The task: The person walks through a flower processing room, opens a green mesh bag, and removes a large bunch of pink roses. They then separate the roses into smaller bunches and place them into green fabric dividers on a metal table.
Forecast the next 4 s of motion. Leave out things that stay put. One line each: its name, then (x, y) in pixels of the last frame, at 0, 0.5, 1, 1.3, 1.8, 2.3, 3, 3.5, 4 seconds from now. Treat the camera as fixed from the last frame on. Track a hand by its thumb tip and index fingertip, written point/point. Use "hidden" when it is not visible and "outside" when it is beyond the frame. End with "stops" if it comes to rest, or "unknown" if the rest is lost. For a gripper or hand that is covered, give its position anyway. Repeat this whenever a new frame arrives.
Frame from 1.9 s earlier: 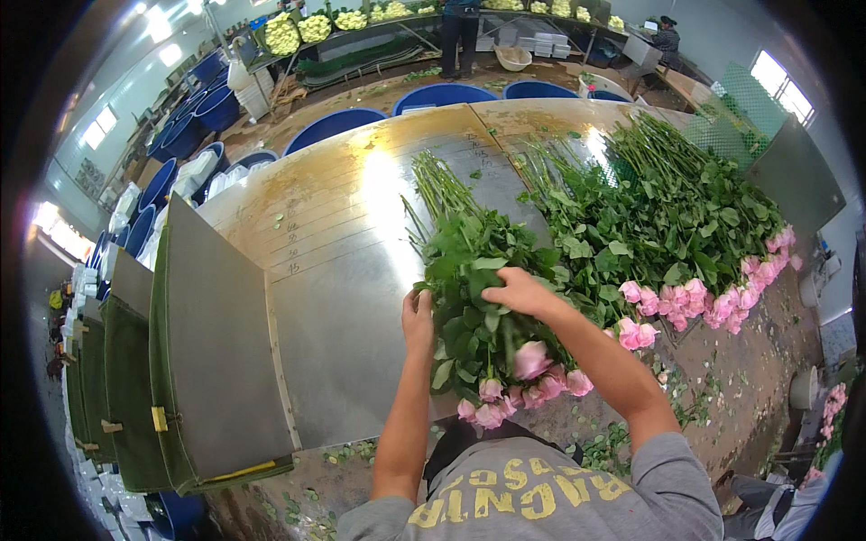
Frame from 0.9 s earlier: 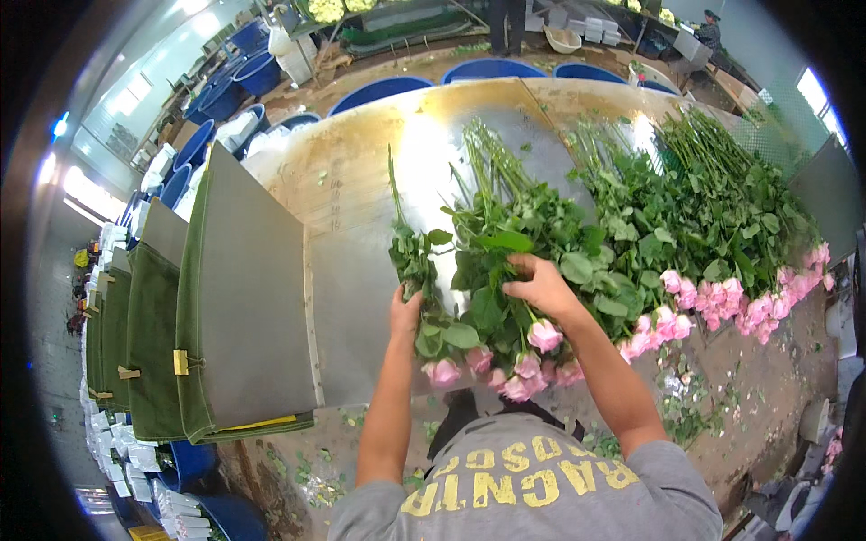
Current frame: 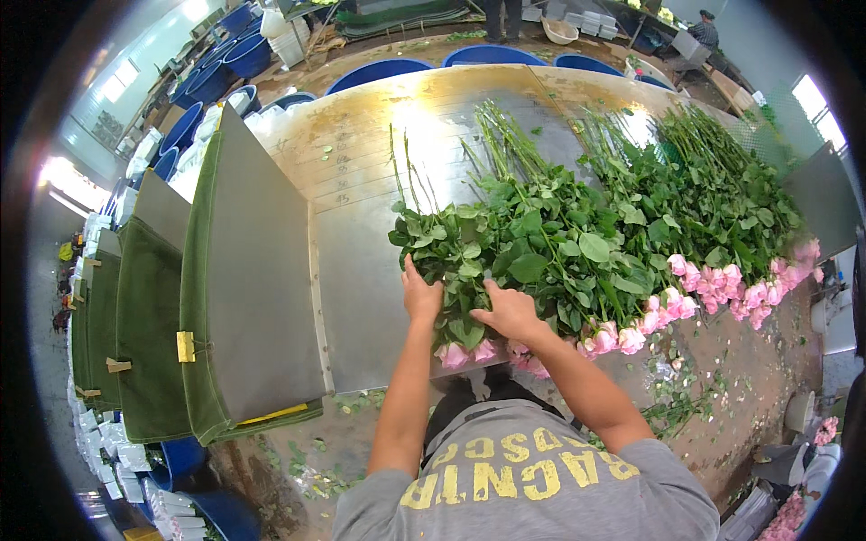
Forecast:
long-stemmed pink rose: (419, 250) (399, 256) (382, 262) stops
left hand: (441, 281)/(405, 255) (400, 276)/(391, 268) (470, 290)/(448, 266) (431, 287)/(422, 265) (552, 274)/(526, 240) (472, 264)/(445, 239) (429, 253)/(418, 235) (471, 280)/(456, 249) (445, 279)/(418, 260)
right hand: (478, 313)/(490, 284) (479, 303)/(483, 289) (522, 281)/(526, 265) (535, 272)/(540, 250) (586, 241)/(590, 230) (516, 279)/(528, 268) (464, 285)/(471, 278) (479, 268)/(472, 265) (463, 286)/(471, 287)

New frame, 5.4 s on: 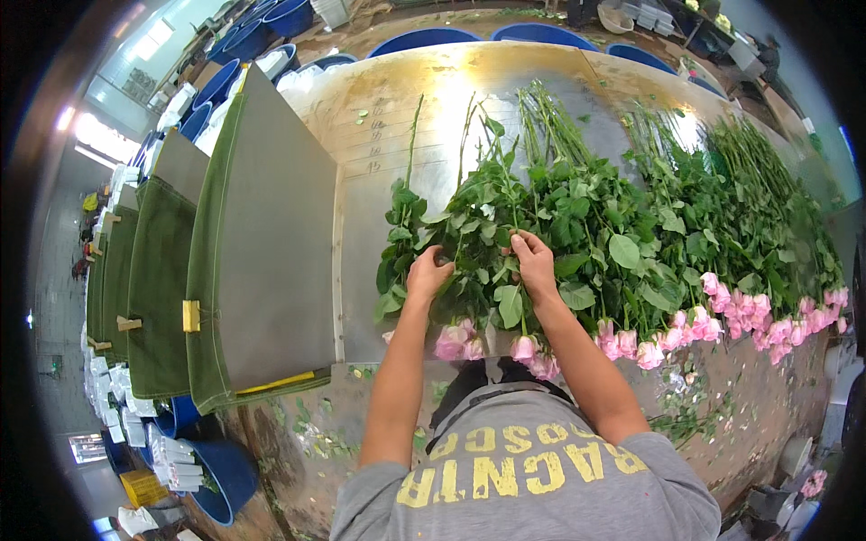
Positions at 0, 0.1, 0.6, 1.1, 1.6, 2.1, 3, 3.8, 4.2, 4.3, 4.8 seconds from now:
long-stemmed pink rose: (402, 233) (402, 233) (402, 233) (407, 222) (399, 226) (403, 228) (403, 235) (354, 244) (353, 241) (357, 242) (342, 238)
pair of pink roses: hidden hidden hidden hidden hidden (436, 227) (435, 236) (406, 240) (405, 238) (402, 235) (409, 238)
left hand: (451, 263)/(438, 248) (458, 263)/(443, 246) (454, 245)/(445, 242) (430, 233)/(433, 235) (423, 236)/(427, 237) (436, 246)/(436, 250) (408, 259)/(394, 247) (362, 278)/(359, 274) (361, 287)/(348, 275) (360, 289)/(351, 278) (363, 267)/(367, 268)
right hand: (513, 238)/(508, 237) (507, 239)/(503, 239) (514, 233)/(507, 231) (474, 256)/(492, 238) (459, 240)/(461, 232) (447, 252)/(448, 249) (428, 251)/(431, 239) (399, 273)/(405, 269) (394, 277)/(408, 267) (392, 280)/(409, 267) (405, 270)/(414, 258)

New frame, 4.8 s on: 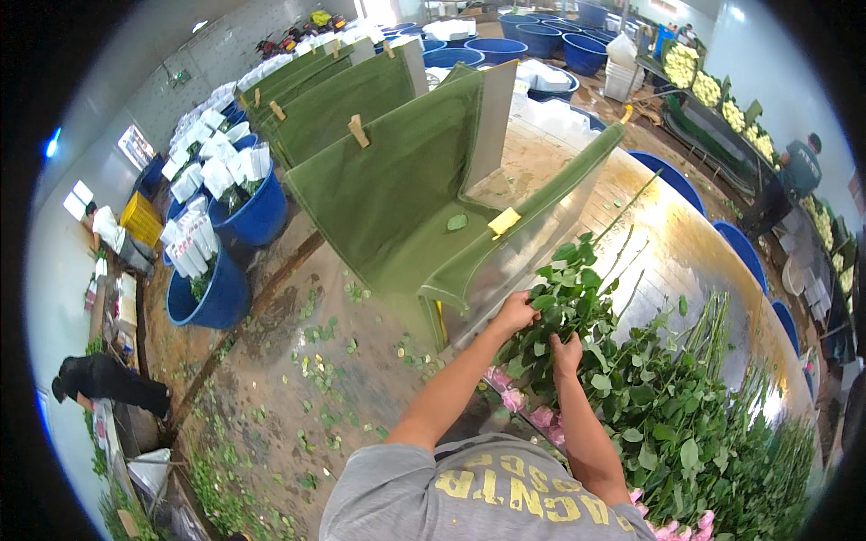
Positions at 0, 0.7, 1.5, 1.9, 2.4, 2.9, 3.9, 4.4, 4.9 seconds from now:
long-stemmed pink rose: (558, 277) (559, 280) (266, 124) (421, 171) hidden hidden hidden hidden hidden
pair of pink roses: (575, 318) (573, 318) (584, 333) (585, 326) (587, 317) (559, 306) (590, 292) (450, 186) (470, 230)
left hand: (540, 306)/(541, 309) (516, 327)/(518, 330) (267, 141)/(271, 148) (400, 192)/(403, 188) (380, 203)/(386, 197) (337, 323)/(347, 317) (552, 336)/(561, 300) (428, 214)/(422, 178) (458, 258)/(456, 235)
right hand: (552, 335)/(563, 333) (545, 332)/(554, 331) (565, 340)/(574, 335) (573, 357)/(582, 355) (549, 333)/(555, 332) (545, 316)/(533, 323) (562, 335)/(555, 333) (564, 342)/(564, 337) (567, 347)/(569, 342)

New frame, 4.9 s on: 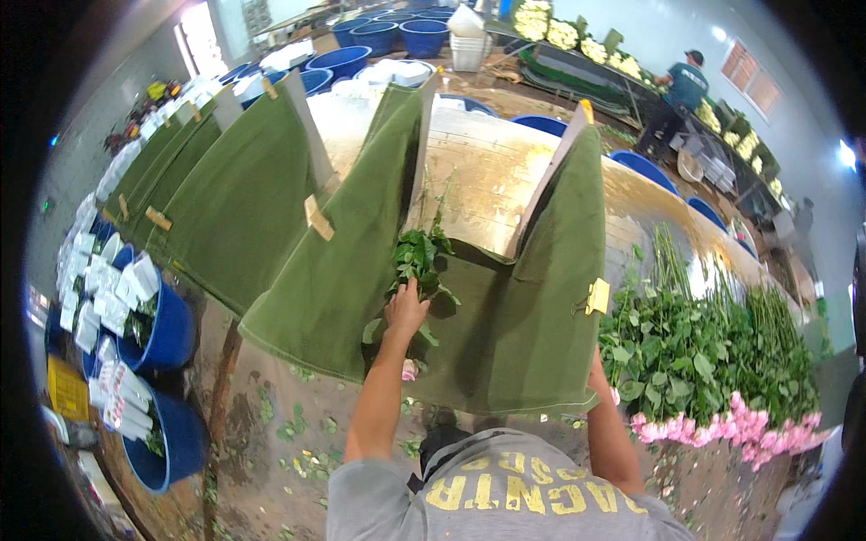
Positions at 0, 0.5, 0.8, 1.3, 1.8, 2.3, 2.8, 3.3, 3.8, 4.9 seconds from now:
small bunch of short pink roses: (620, 331) (591, 320) (582, 309) (543, 292) (532, 304) stops
single pink rose: hidden hidden hidden hidden (618, 348) (600, 331) (561, 305) (565, 303) (558, 301) (562, 297)
small bunch of long pink roses: hidden hidden hidden hidden hidden hidden (641, 347) (616, 326) (613, 331) (600, 315)
left hand: (425, 304)/(409, 280) (526, 440)/(546, 410) (593, 366)/(589, 343) (522, 331)/(516, 310) (609, 338)/(599, 327) (597, 338)/(591, 327) (562, 328)/(548, 316) (564, 324)/(552, 314) (558, 318)/(545, 311) (556, 335)/(548, 312)
right hand: (573, 339)/(570, 334) (584, 352)/(597, 340) (579, 349)/(585, 341) (537, 349)/(538, 334) (624, 359)/(628, 349) (649, 361)/(657, 357) (646, 345)/(650, 338) (599, 338)/(608, 328) (636, 340)/(638, 334) (582, 343)/(584, 338)

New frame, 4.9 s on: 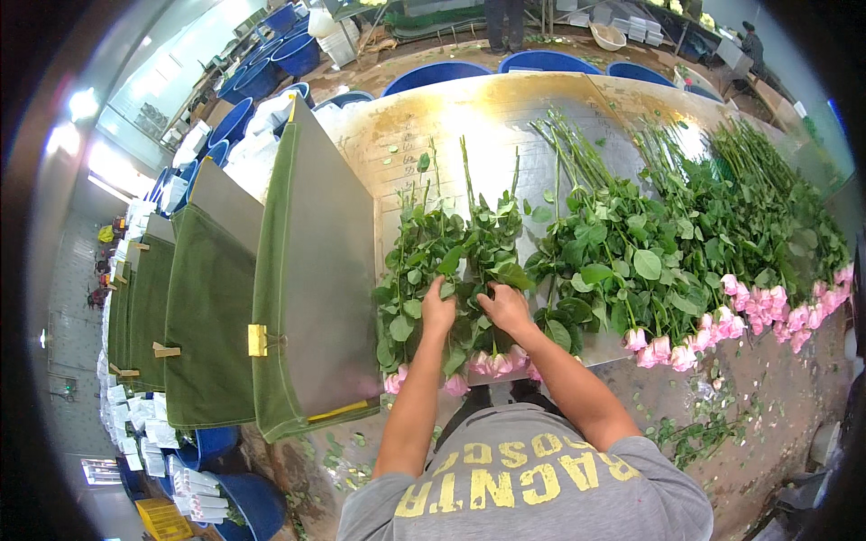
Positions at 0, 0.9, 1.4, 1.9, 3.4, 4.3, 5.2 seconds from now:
single pink rose: (447, 257) (131, 405) (234, 292) hidden hidden hidden hidden
single pink rose: hidden hidden hidden (444, 266) (416, 254) hidden hidden
small bunch of long pink roses: (494, 257) (494, 255) (490, 258) (486, 261) (467, 300) (525, 277) (511, 275)
left hand: (455, 299)/(440, 278) (129, 398)/(106, 377) (249, 321)/(244, 309) (153, 460)/(147, 454) (415, 275)/(394, 228) (297, 326)/(295, 314) (529, 299)/(511, 269)
right hand: (480, 297)/(490, 288) (498, 283)/(507, 271) (501, 294)/(515, 294) (494, 285)/(505, 273) (460, 306)/(462, 295) (534, 294)/(538, 274) (558, 268)/(566, 247)

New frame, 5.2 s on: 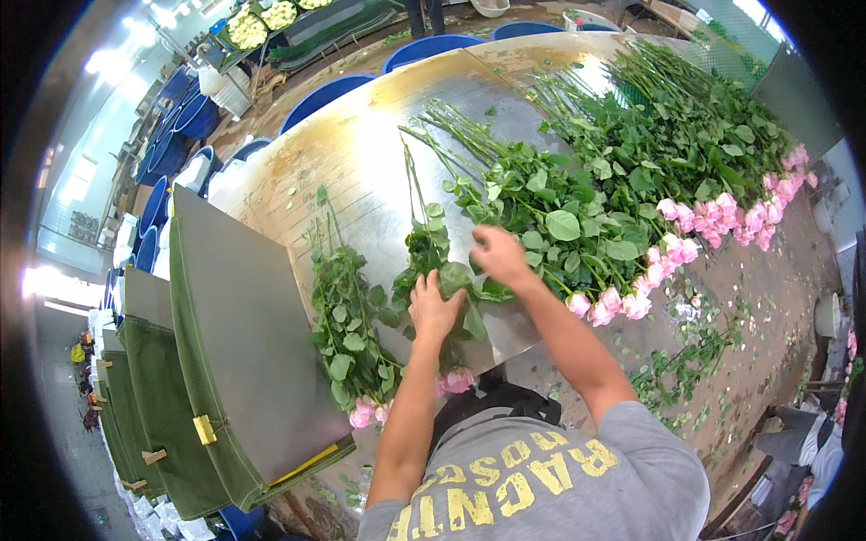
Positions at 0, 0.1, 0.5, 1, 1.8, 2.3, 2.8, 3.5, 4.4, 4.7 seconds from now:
large bunch of pink roses: (541, 216) (543, 212) (557, 201) (558, 202) (558, 202) (558, 202) (558, 202) (558, 202) (551, 197) (534, 216)
small bunch of long pink roses: (433, 277) (436, 272) (413, 276) (413, 274) (412, 281) (408, 281) (383, 267) (181, 406) hidden hidden
left hand: (458, 295)/(431, 272) (457, 300)/(435, 273) (427, 296)/(409, 272) (417, 301)/(395, 284) (401, 298)/(382, 289) (428, 306)/(413, 286) (418, 307)/(384, 277) (199, 421)/(185, 408) (199, 489)/(192, 494) (457, 268)/(442, 258)
right hand: (477, 255)/(479, 231) (510, 240)/(518, 214) (520, 236)/(526, 218) (437, 282)/(434, 266) (432, 284)/(432, 264) (422, 287)/(416, 286) (413, 269)/(405, 264) (445, 258)/(443, 255) (552, 233)/(564, 219) (564, 227)/(574, 208)

